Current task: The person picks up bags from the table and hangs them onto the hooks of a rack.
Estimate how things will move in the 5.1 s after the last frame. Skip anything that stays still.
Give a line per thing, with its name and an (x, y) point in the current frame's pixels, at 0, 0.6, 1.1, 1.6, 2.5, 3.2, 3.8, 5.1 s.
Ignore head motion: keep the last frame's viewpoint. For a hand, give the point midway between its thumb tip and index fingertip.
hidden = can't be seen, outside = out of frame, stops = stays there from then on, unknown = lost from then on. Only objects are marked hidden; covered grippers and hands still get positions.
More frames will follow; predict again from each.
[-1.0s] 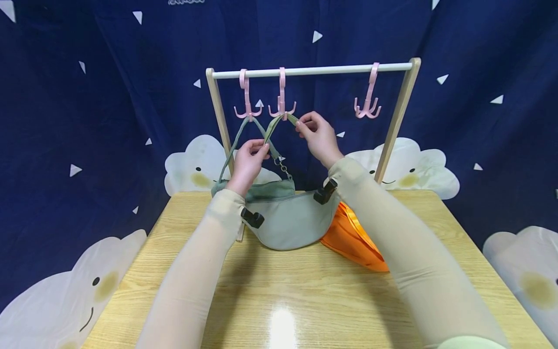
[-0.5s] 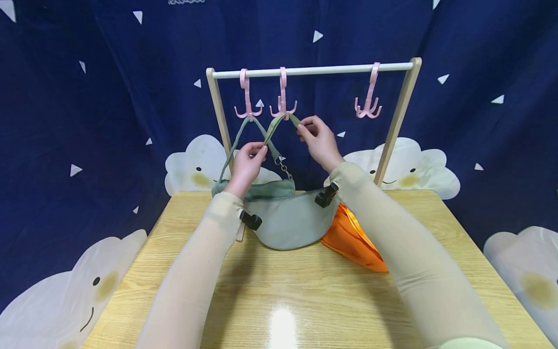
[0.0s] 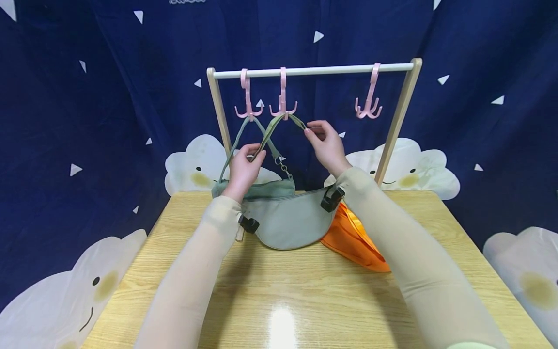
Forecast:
left hand: (265, 149) (262, 150) (262, 153) (265, 167) (268, 180) (279, 194) (282, 202) (297, 216)
right hand: (309, 127) (318, 129) (320, 136) (319, 152) (325, 171) (324, 190) (327, 196) (347, 214)

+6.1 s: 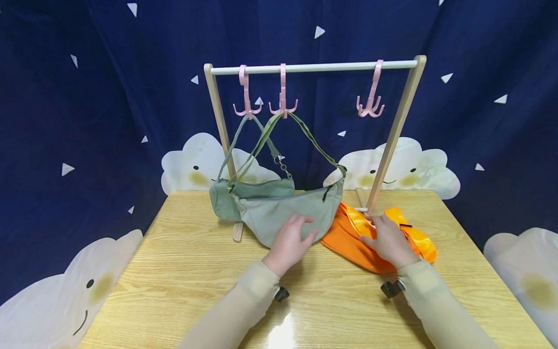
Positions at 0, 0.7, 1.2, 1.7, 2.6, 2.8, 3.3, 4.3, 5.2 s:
orange fanny pack: (371, 242) (371, 242) (370, 243) (370, 243) (370, 244) (370, 243) (370, 248) (373, 259) (372, 264)
left hand: (317, 226) (327, 233) (328, 236) (329, 238) (331, 237) (334, 236) (340, 234) (347, 237) (346, 231)
right hand: (365, 227) (376, 242) (378, 243) (378, 239) (366, 226) (363, 227) (355, 233) (348, 243) (353, 235)

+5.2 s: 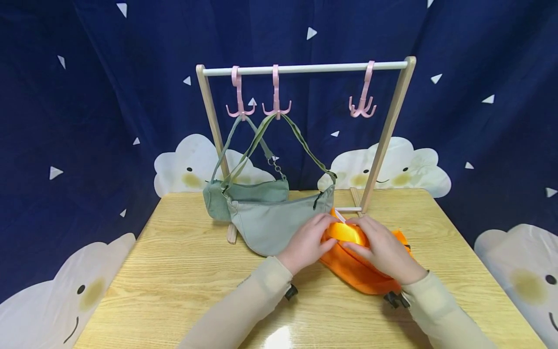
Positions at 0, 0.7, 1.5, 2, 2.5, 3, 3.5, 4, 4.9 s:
orange fanny pack: (365, 263) (363, 267) (361, 272) stops
left hand: (340, 231) (342, 224) (346, 214) (348, 208) (349, 199) (347, 193) (348, 186) (348, 181) (350, 164)
right hand: (347, 235) (353, 234) (370, 222) (377, 216) (382, 205) (382, 199) (385, 189) (386, 181) (389, 161)

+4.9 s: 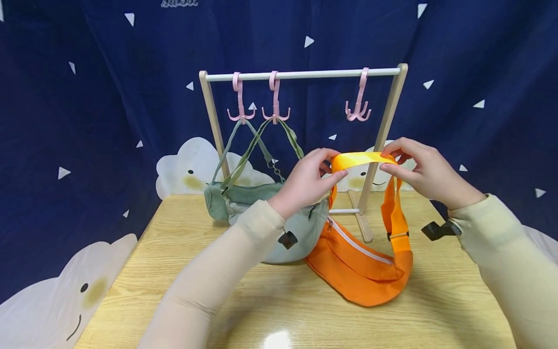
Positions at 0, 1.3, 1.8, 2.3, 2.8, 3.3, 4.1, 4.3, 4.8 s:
orange fanny pack: (358, 269) (360, 258) (360, 256) (361, 251) (361, 248) (361, 247) (359, 243) (359, 241) (354, 236)
left hand: (346, 165) (343, 147) (341, 145) (341, 139) (338, 133) (336, 130) (334, 126) stops
right hand: (382, 162) (381, 138) (379, 134) (377, 127) (372, 122) (369, 120) (364, 109) (362, 107) (357, 106)

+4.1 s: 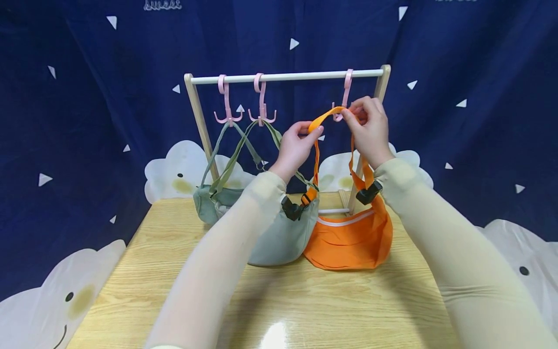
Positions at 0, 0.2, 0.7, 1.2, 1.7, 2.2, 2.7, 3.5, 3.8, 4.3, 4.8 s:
left hand: (321, 127) (320, 126) (318, 127) (318, 127) (320, 129) (323, 130) (323, 133) (321, 135) (320, 136) stops
right hand: (349, 110) (347, 108) (343, 106) (344, 104) (347, 106) (347, 111) (346, 113) (342, 116) (343, 117) (342, 123) (342, 125)

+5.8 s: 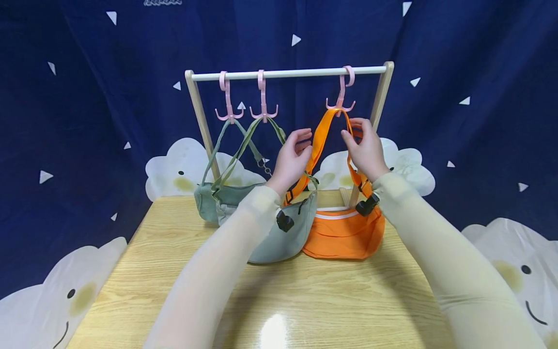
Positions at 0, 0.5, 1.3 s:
left hand: (313, 139) (298, 148) (273, 177)
right hand: (348, 126) (357, 132) (360, 163)

